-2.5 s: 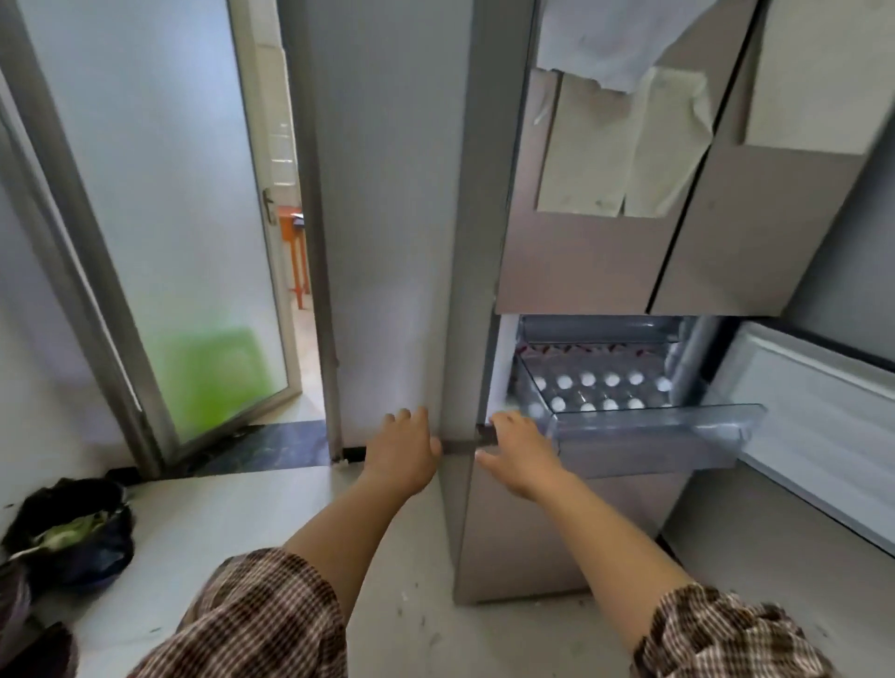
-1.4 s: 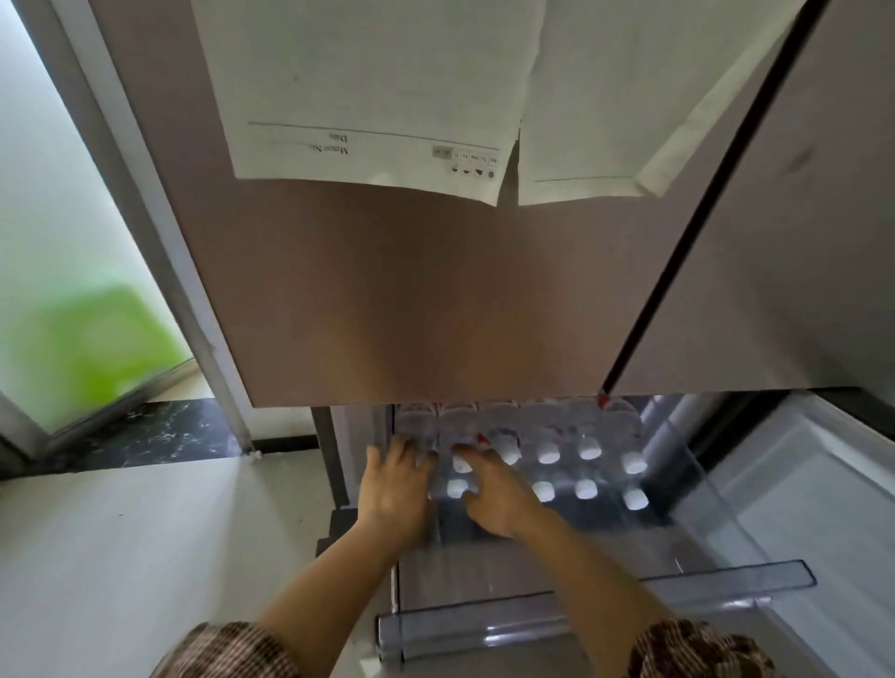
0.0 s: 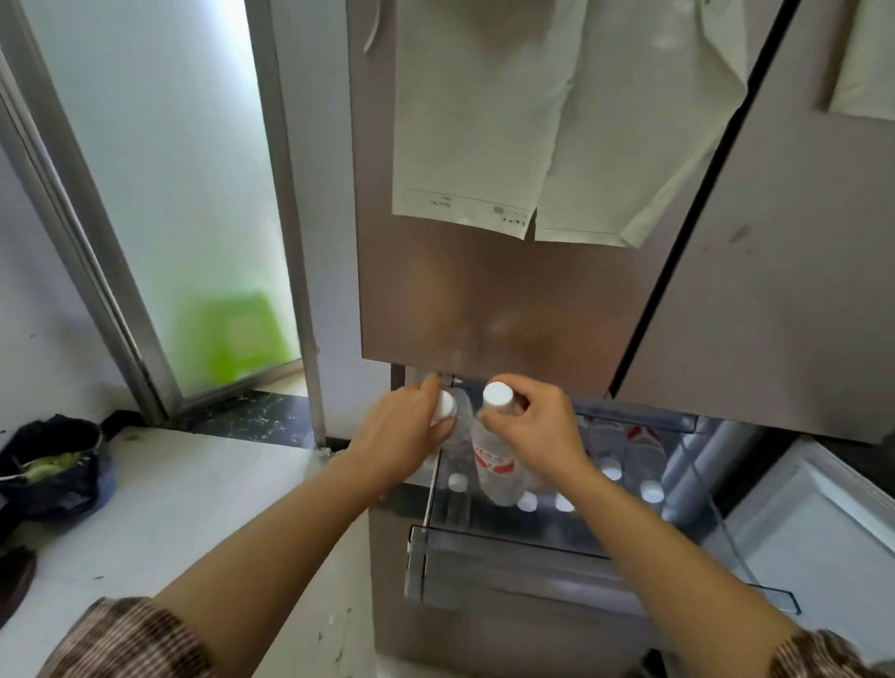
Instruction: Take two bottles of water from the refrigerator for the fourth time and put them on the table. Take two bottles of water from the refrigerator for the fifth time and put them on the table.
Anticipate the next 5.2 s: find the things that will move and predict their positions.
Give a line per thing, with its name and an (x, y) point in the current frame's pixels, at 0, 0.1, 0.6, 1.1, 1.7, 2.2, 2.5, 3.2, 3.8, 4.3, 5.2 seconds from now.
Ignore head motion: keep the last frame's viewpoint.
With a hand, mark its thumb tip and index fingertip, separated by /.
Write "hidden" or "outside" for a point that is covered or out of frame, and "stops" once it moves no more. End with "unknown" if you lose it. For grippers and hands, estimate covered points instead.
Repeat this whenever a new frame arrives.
clear water bottle with red label: (454, 418) (423, 433) outside hidden hidden hidden hidden hidden hidden hidden hidden
clear water bottle with red label: (496, 447) (481, 448) outside hidden hidden hidden hidden hidden hidden hidden hidden
left hand: (461, 411)/(446, 385) (435, 402)/(419, 379) outside unknown
right hand: (483, 416)/(481, 389) (464, 411)/(461, 386) outside unknown

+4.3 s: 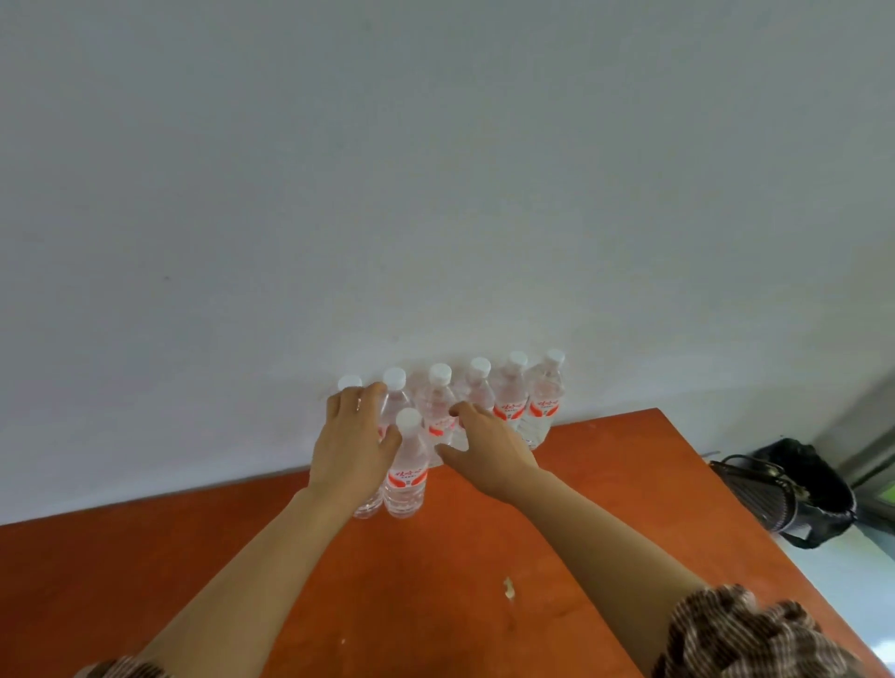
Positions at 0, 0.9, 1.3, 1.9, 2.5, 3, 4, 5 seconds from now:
left hand: (394, 419)/(381, 382) outside unknown
right hand: (438, 442)/(450, 404) outside unknown

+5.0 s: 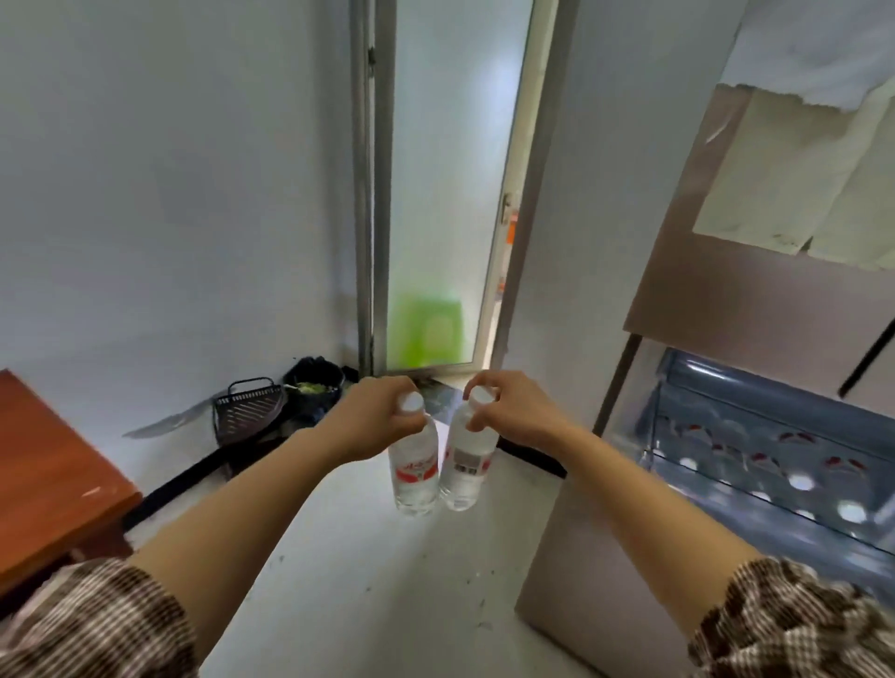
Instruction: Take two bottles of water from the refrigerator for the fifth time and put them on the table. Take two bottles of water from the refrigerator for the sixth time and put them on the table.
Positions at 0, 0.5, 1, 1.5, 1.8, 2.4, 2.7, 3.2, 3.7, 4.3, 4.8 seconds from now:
clear water bottle with red label: (414, 459) (70, 491) outside outside outside outside outside outside outside hidden hidden
clear water bottle with red label: (468, 452) (174, 465) outside outside outside outside outside stops
left hand: (426, 415)/(416, 409) (78, 434)/(74, 427) outside outside outside outside outside outside outside (259, 455)/(272, 427) (571, 488)/(568, 458)
right hand: (466, 422)/(461, 393) (146, 433)/(138, 417) outside outside outside outside outside outside outside (297, 483)/(345, 448) (608, 519)/(650, 496)

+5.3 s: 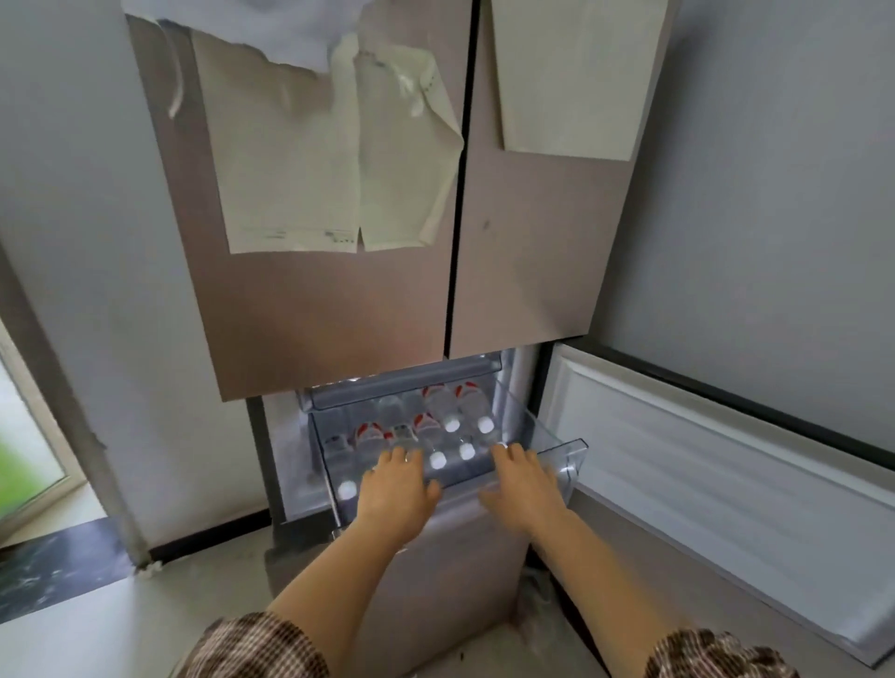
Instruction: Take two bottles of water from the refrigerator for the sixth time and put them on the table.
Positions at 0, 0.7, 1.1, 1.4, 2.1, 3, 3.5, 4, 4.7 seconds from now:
clear water bottle with red label: (442, 407) (442, 407) (443, 411) (447, 404) (423, 429) hidden hidden hidden hidden
left hand: (432, 477)/(420, 452) (460, 432)/(455, 408) (456, 431)/(454, 417) (452, 454)/(449, 419) (421, 413)/(408, 399) unknown
right hand: (481, 489)/(490, 455) (483, 436)/(469, 418) (484, 425)/(478, 428) (488, 431)/(472, 423) (465, 405)/(455, 393) unknown

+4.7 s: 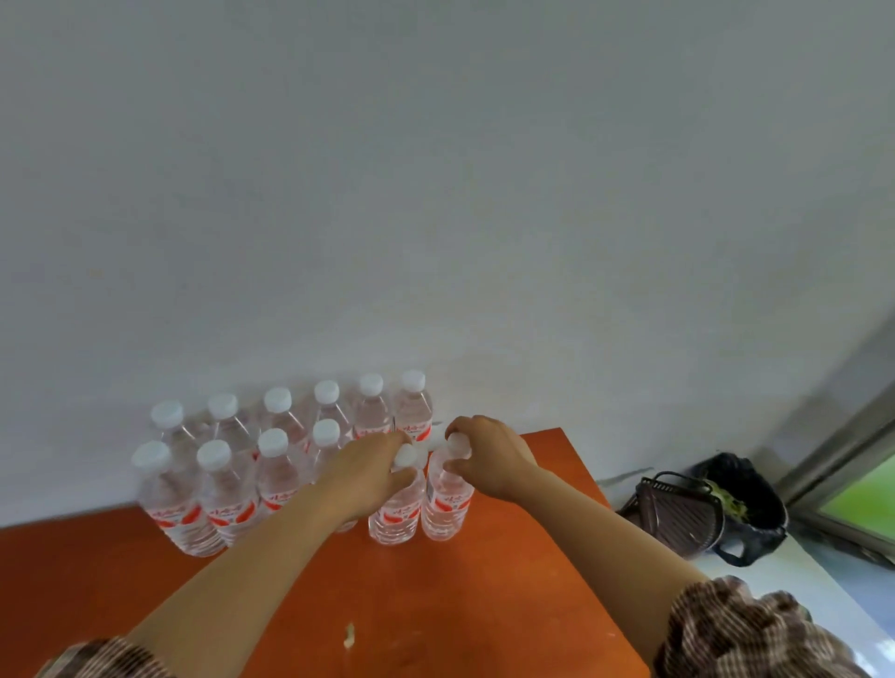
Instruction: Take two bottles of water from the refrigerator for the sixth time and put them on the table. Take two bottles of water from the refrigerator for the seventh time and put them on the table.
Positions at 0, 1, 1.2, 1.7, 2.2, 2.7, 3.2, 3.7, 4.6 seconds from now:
clear water bottle with red label: (397, 499) (381, 482) stops
clear water bottle with red label: (447, 491) (426, 476) (426, 475) (426, 461) stops
left hand: (418, 463)/(411, 445) (395, 439)/(390, 413) (397, 445)/(392, 410) (541, 493)/(536, 455) outside unknown
right hand: (447, 460)/(448, 435) (425, 448)/(424, 420) (428, 452)/(433, 412) (581, 524)/(593, 479) outside unknown

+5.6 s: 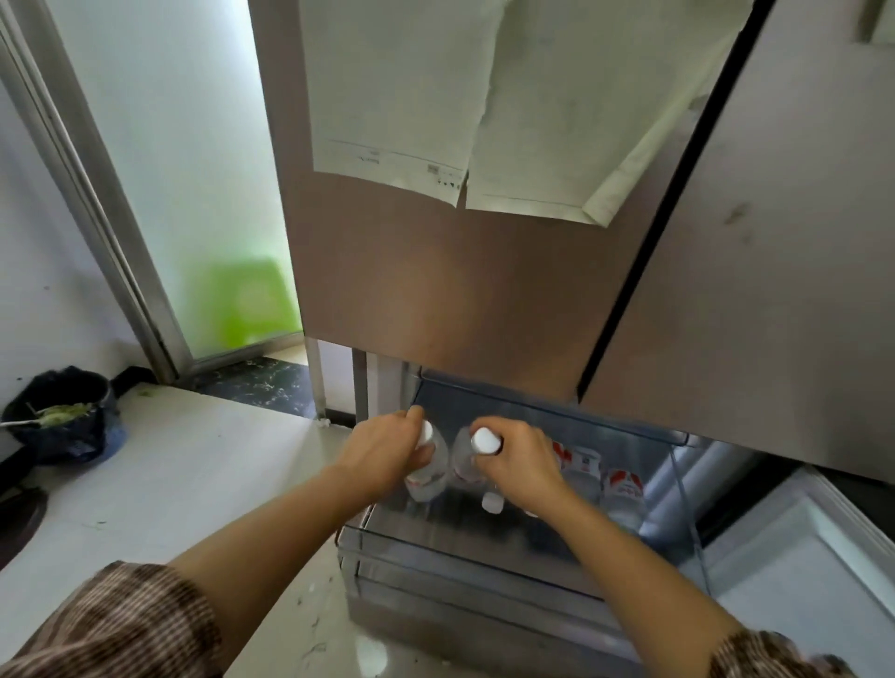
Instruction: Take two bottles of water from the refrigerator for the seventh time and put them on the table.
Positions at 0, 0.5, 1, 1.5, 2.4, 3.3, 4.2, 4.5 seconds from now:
clear water bottle with red label: (427, 464) (298, 480) outside hidden hidden hidden hidden hidden
clear water bottle with red label: (473, 459) (375, 472) outside hidden hidden hidden hidden hidden
left hand: (440, 440)/(427, 412) (274, 440)/(253, 409) outside unknown
right hand: (481, 457)/(468, 437) (354, 445)/(346, 411) outside unknown

